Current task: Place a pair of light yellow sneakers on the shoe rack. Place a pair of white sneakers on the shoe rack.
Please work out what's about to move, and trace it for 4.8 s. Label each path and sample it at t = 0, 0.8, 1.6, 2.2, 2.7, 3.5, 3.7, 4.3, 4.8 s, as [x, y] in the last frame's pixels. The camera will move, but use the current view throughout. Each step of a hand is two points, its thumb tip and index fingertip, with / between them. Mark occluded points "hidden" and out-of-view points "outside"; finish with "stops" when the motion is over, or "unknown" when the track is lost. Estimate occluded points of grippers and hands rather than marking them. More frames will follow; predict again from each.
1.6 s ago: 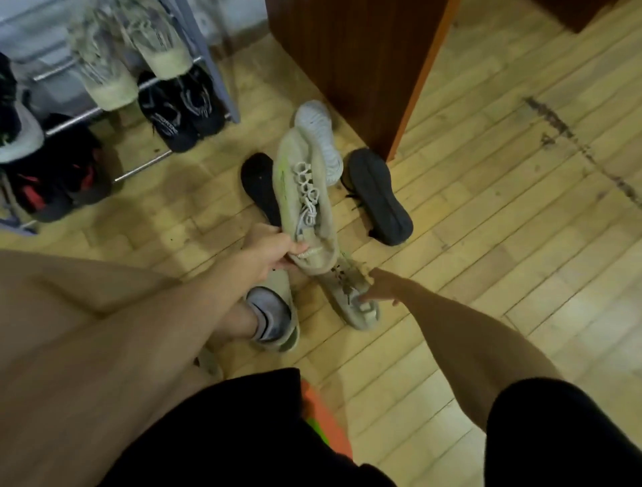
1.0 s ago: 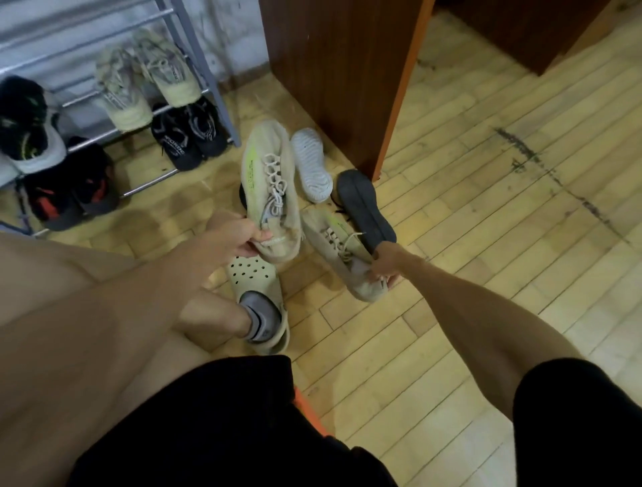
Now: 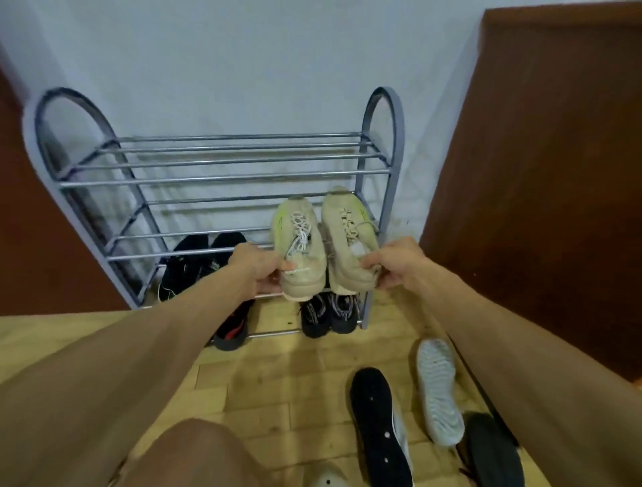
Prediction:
light yellow sneaker: [299, 247] [299, 216] stops
light yellow sneaker: [350, 241] [337, 216] stops
white sneaker with green marks: [380, 427] [380, 427] [380, 427] [380, 427] [388, 407] [367, 449] [387, 414] [218, 232] outside
left hand: [297, 269]/[286, 263] [295, 222]/[290, 224] [454, 434]/[456, 431] [402, 464]/[402, 458] [364, 437]/[367, 433] [348, 435]/[352, 437] [354, 404]/[354, 409] [211, 298]/[205, 282] outside
right hand: [357, 268]/[367, 260] [345, 220]/[348, 227] [497, 438]/[496, 437] [408, 467]/[421, 459] [411, 454]/[415, 419] outside [416, 463]/[417, 454] [250, 301]/[259, 281] [8, 384]/[18, 373]

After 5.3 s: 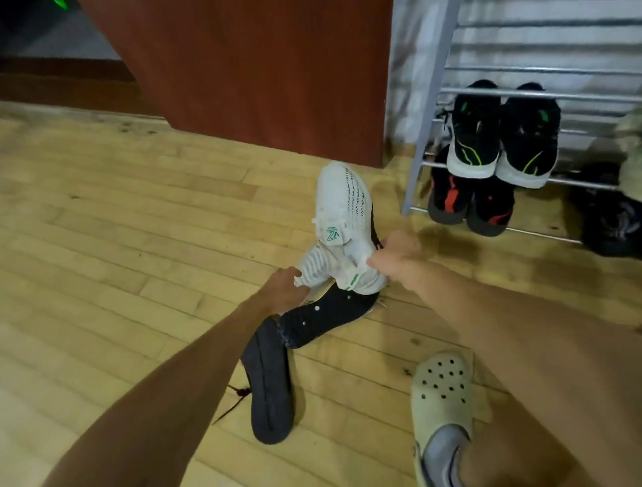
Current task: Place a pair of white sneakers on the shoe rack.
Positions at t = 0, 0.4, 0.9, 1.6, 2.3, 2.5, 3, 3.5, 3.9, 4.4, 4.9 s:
white sneaker with green marks: [347, 225] [357, 245] [394, 246] [410, 277] [403, 279] [407, 282] [408, 309] [431, 285] [534, 237] outside outside
white sneaker with green marks: [327, 313] [327, 313] [327, 313] [327, 313] [338, 315] [350, 324] [350, 325] [360, 298] [406, 230] [574, 104] [558, 30]
white sneaker with ribbed sole: [314, 265] [307, 275] [324, 283] [319, 279] [316, 285] stops
left hand: [307, 283]/[297, 271] [293, 297]/[269, 274] [324, 318]/[318, 307] [303, 305]/[269, 318] [318, 348]/[303, 352] [333, 358]/[339, 380] [340, 359]/[334, 362] [351, 344]/[342, 340] [386, 290]/[381, 284] [560, 152]/[531, 151] [549, 52]/[538, 48]
right hand: [373, 257]/[382, 246] [386, 275]/[387, 272] [409, 278]/[415, 277] [415, 300]/[424, 295] [407, 297]/[417, 293] [419, 307]/[426, 300] [416, 331]/[428, 320] [449, 294]/[458, 291] [564, 256]/[592, 254] outside outside

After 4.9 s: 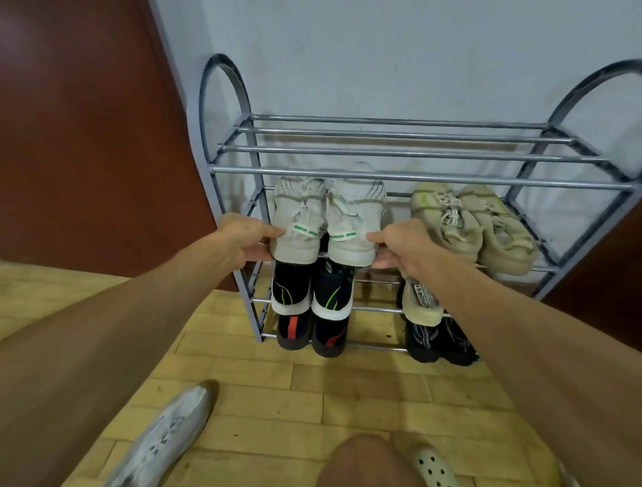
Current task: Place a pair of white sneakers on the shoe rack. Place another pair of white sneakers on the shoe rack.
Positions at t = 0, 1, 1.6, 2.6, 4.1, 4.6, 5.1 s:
white sneaker with ribbed sole: [162, 440] [162, 440] [162, 440] [176, 464] outside [580, 429] [553, 450]
white sneaker with ribbed sole: hidden hidden hidden hidden outside [597, 467] [599, 464]
left hand: [288, 237]/[280, 235] [246, 253]/[252, 256] [110, 408]/[121, 400] outside outside outside/[588, 485] outside
right hand: [366, 242]/[373, 243] [337, 268]/[335, 273] [194, 409]/[194, 420] [216, 464]/[222, 454] outside outside outside

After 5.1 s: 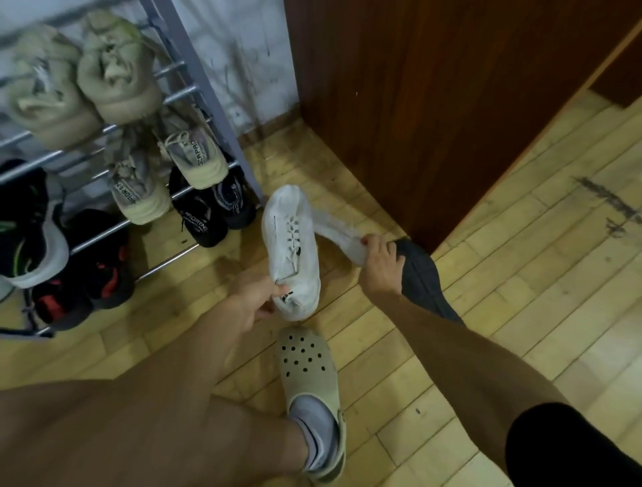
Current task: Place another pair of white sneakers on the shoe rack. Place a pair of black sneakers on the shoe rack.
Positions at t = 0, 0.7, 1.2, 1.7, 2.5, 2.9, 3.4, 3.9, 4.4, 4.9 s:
white sneaker with ribbed sole: [291, 252] [298, 255] [291, 241] [189, 141] outside outside outside outside stops
white sneaker with ribbed sole: [339, 235] [344, 256] [339, 275] [309, 172] outside outside outside stops
black sneaker with orange marks: [425, 281] [425, 281] [425, 281] [425, 281] [425, 281] [425, 281] [425, 281] [425, 281] [425, 281] [407, 292]
left hand: [291, 287]/[288, 284] [300, 281]/[294, 279] [292, 283]/[285, 276] [158, 249]/[148, 223] outside outside outside [257, 215]/[290, 162] [403, 321]/[406, 311] [362, 329]/[367, 320]
right hand: [371, 267]/[366, 238] [359, 268]/[370, 255] [344, 292]/[354, 298] [304, 220]/[307, 212] outside outside outside [326, 164]/[316, 159] [452, 293]/[452, 288] [427, 340]/[439, 324]

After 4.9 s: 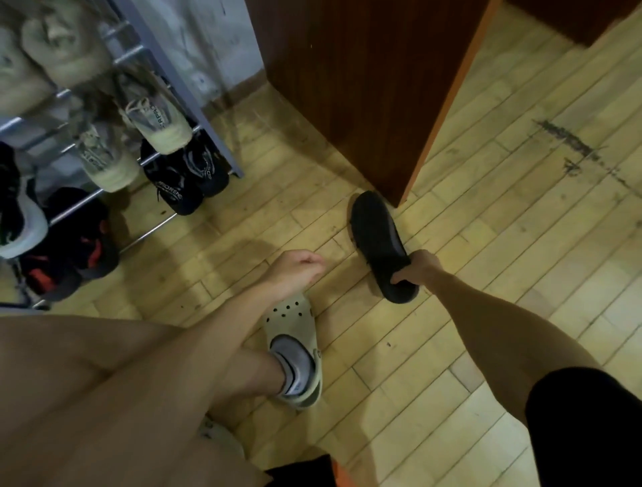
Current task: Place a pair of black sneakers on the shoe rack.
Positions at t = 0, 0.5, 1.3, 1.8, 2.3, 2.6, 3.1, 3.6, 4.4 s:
black sneaker with orange marks: [382, 246] [355, 273] [341, 276] [180, 113] outside outside outside outside [55, 452]
left hand: [323, 266]/[329, 260] [322, 286]/[326, 276] [318, 301]/[319, 304] [157, 205]/[151, 204] outside outside outside outside outside
right hand: [392, 280]/[405, 267] [394, 284]/[394, 270] [368, 303]/[367, 299] [212, 205]/[220, 161] outside outside outside outside outside/[55, 478]

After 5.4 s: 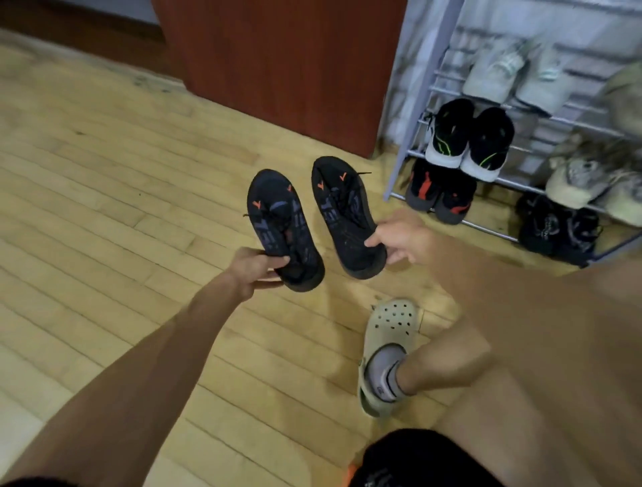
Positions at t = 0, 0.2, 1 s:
black sneaker with orange marks: [347, 217] [381, 131] outside
black sneaker with orange marks: [284, 230] [321, 130] outside
left hand: [291, 261]/[285, 256] [318, 169]/[310, 170] outside
right hand: [364, 243]/[372, 233] [403, 161]/[409, 151] outside

